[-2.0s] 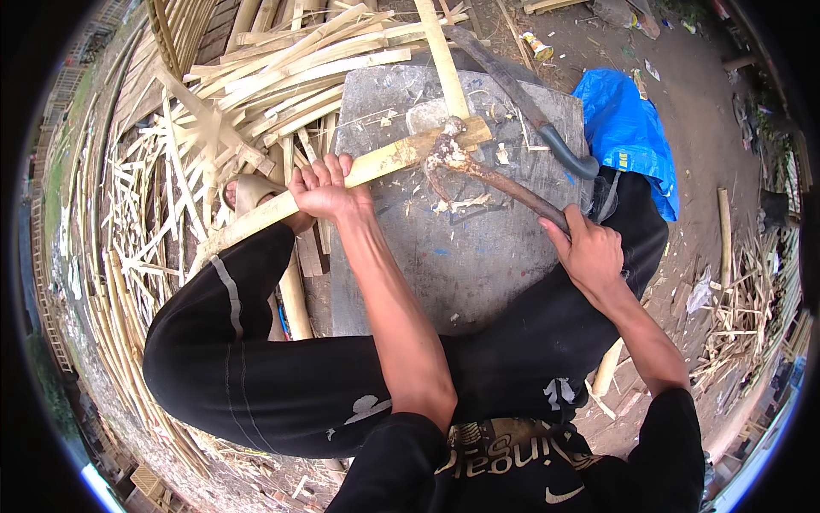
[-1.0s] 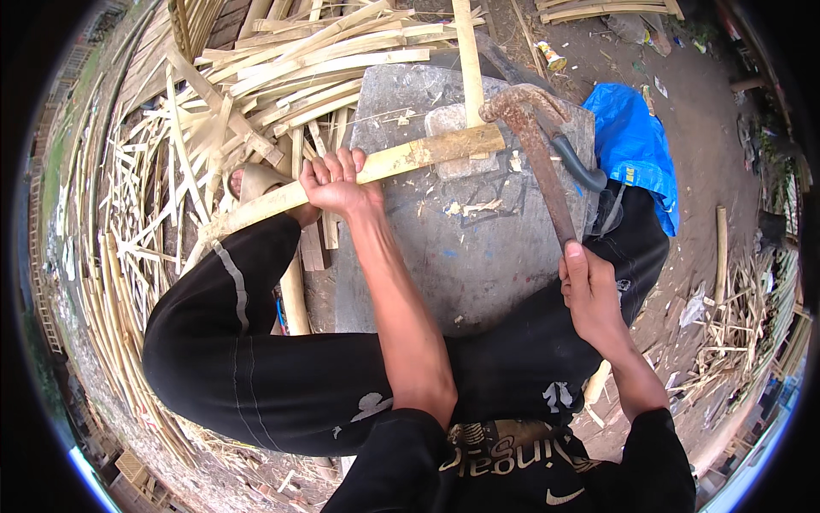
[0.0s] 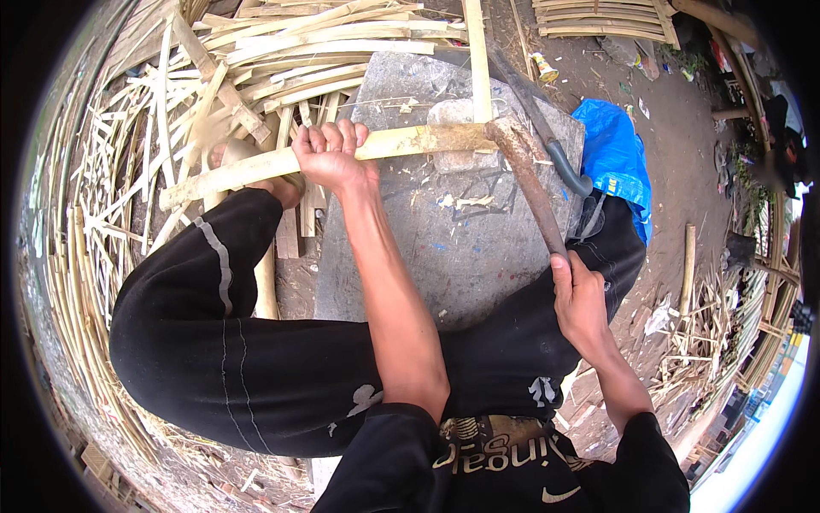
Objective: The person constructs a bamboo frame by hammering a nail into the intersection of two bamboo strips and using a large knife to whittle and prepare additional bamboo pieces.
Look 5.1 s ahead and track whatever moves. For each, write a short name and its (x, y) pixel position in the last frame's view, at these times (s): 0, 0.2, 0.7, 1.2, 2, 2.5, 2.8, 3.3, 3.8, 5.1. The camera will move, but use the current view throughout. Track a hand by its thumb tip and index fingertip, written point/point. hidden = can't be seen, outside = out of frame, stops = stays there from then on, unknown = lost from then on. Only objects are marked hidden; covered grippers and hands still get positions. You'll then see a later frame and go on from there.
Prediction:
rusty claw hammer: (529, 182) (611, 166) (662, 211) (597, 157) (510, 171) (502, 170) (513, 167) (514, 175) (516, 187) (516, 187)
frame of crossed bamboo strips: (425, 139) (424, 139) (434, 138) (429, 139) hidden outside (311, 159) (356, 229) (368, 240) (401, 155)
left hand: (297, 129)/(316, 150) (294, 126)/(313, 146) (304, 122)/(322, 143) (285, 140)/(306, 165) unknown
right hand: (556, 259)/(564, 273) (595, 268)/(580, 280) (575, 264)/(561, 274) (581, 236)/(564, 255) (502, 222)/(500, 243) (499, 221)/(496, 241) (511, 216)/(513, 234) (492, 107)/(438, 131) (464, 74)/(439, 99) (471, 158)/(478, 146)

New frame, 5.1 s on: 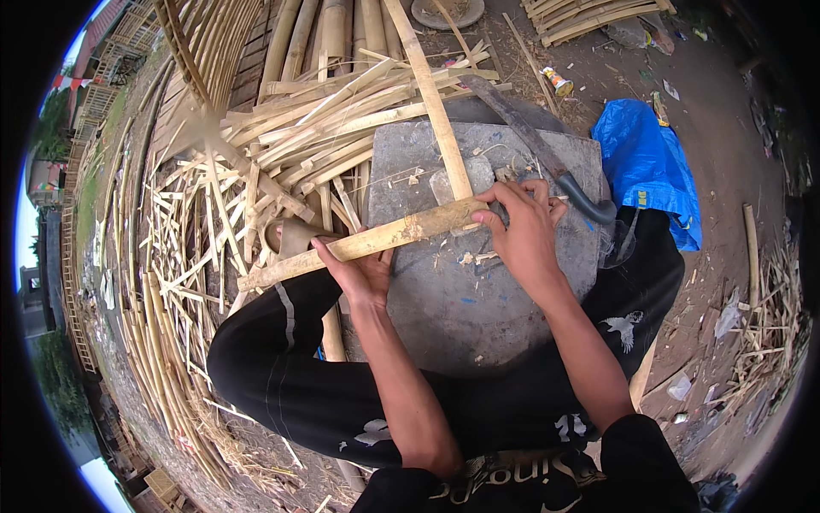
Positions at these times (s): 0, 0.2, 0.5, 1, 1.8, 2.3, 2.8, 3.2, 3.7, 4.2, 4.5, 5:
frame of crossed bamboo strips: (420, 224) (431, 222) (435, 219) (428, 225) (454, 215) (454, 212) (455, 213) (456, 213) (454, 210) (447, 214) (443, 216) (438, 221)
small metal nail: hidden hidden hidden hidden hidden hidden hidden (495, 206) (477, 201) stops
left hand: (307, 244)/(354, 223) (368, 203)/(362, 233) (413, 179)/(401, 199) (414, 195)/(397, 216) (428, 187)/(411, 209) (428, 187)/(411, 208) (428, 188)/(410, 206) (429, 188)/(411, 207) (425, 188)/(406, 203) (432, 186)/(406, 201) (448, 204)/(414, 208) (485, 208)/(482, 192)
right hand: (483, 216)/(488, 202) (490, 213)/(495, 203) (480, 215)/(486, 204) (615, 244)/(615, 239) (620, 254)/(620, 243) (622, 259)/(619, 256) (636, 267)/(634, 261) (503, 208)/(504, 203) (482, 203)/(481, 196) stops

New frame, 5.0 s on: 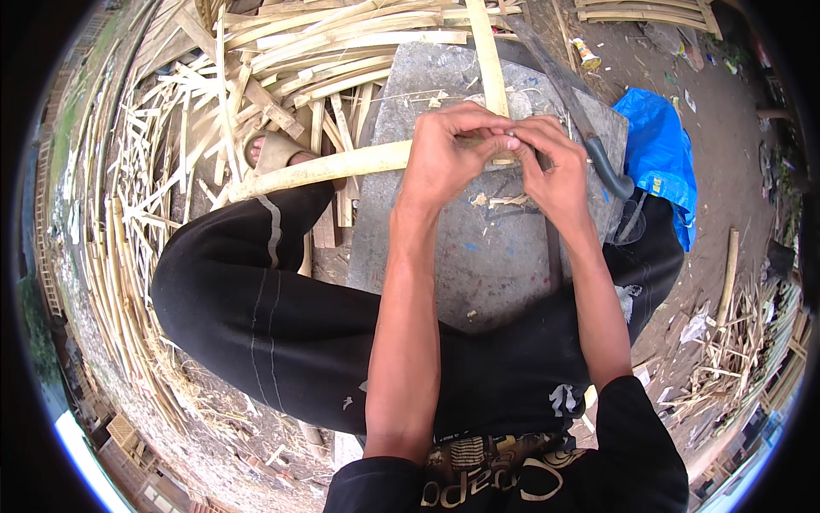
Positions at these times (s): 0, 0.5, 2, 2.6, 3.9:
rusty claw hammer: (553, 237) (553, 237) (559, 188) (569, 189) (567, 190)
left hand: (516, 145)/(515, 128) (499, 142)/(496, 135) (505, 135)/(503, 127) (507, 139)/(503, 131) (508, 144)/(500, 130)
right hand: (513, 142)/(511, 128) (556, 201)/(579, 184) (604, 273)/(614, 276) (603, 280)/(611, 283) (607, 275)/(618, 286)

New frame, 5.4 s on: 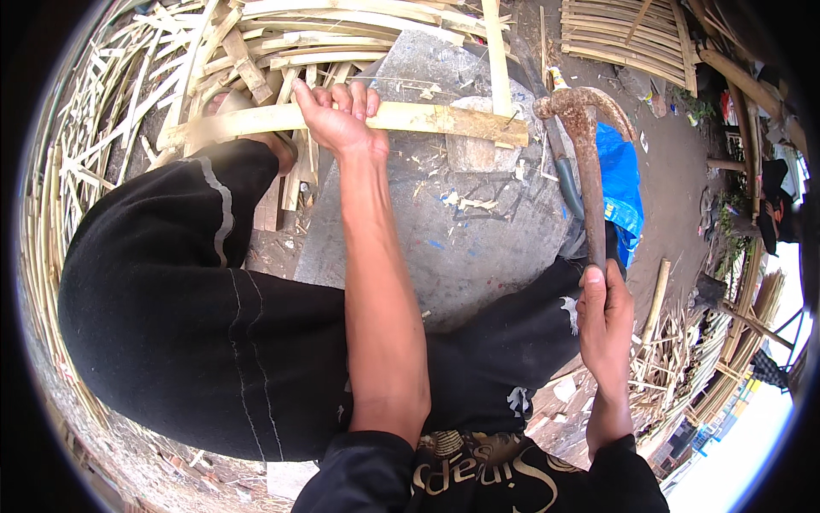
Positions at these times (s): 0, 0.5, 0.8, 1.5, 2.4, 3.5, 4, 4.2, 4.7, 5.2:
rusty claw hammer: (589, 173) (580, 175) (590, 170) (649, 188) (617, 179) (541, 188) (564, 190) (640, 180) (656, 221) (535, 185)
left hand: (288, 85)/(325, 102) (282, 86)/(327, 97) (281, 85)/(327, 96) (284, 77)/(328, 93) (282, 73)/(322, 90) (280, 72)/(317, 91) (285, 73)/(323, 91) (282, 72)/(322, 89) (284, 74)/(324, 90) (273, 75)/(312, 91)
right hand: (591, 270)/(587, 293) (586, 265)/(584, 286) (588, 268)/(587, 285) (582, 278)/(574, 291) (572, 275)/(568, 288) (549, 274)/(554, 281) (549, 273)/(554, 281) (592, 292)/(578, 300) (570, 274)/(561, 287) (546, 269)/(550, 284)

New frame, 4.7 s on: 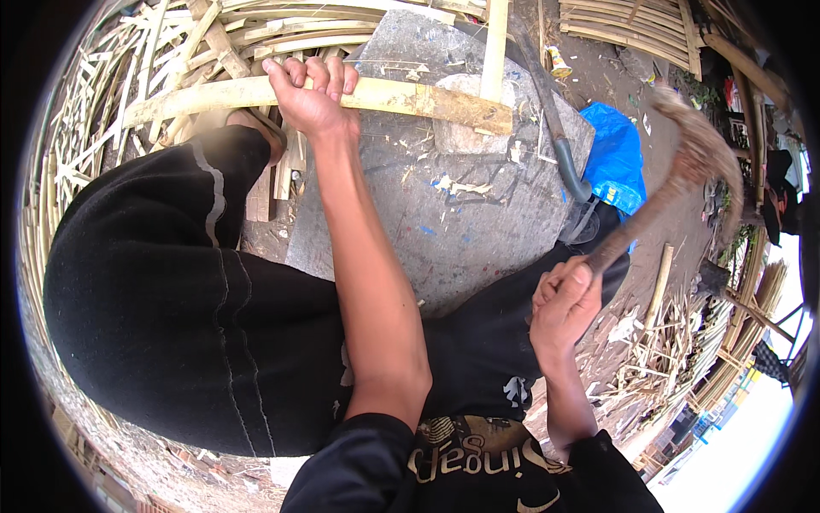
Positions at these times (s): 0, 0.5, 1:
rusty claw hammer: (657, 205) (526, 167) (670, 205)
right hand: (565, 262)/(556, 275) (539, 256)/(544, 272) (577, 271)/(564, 286)

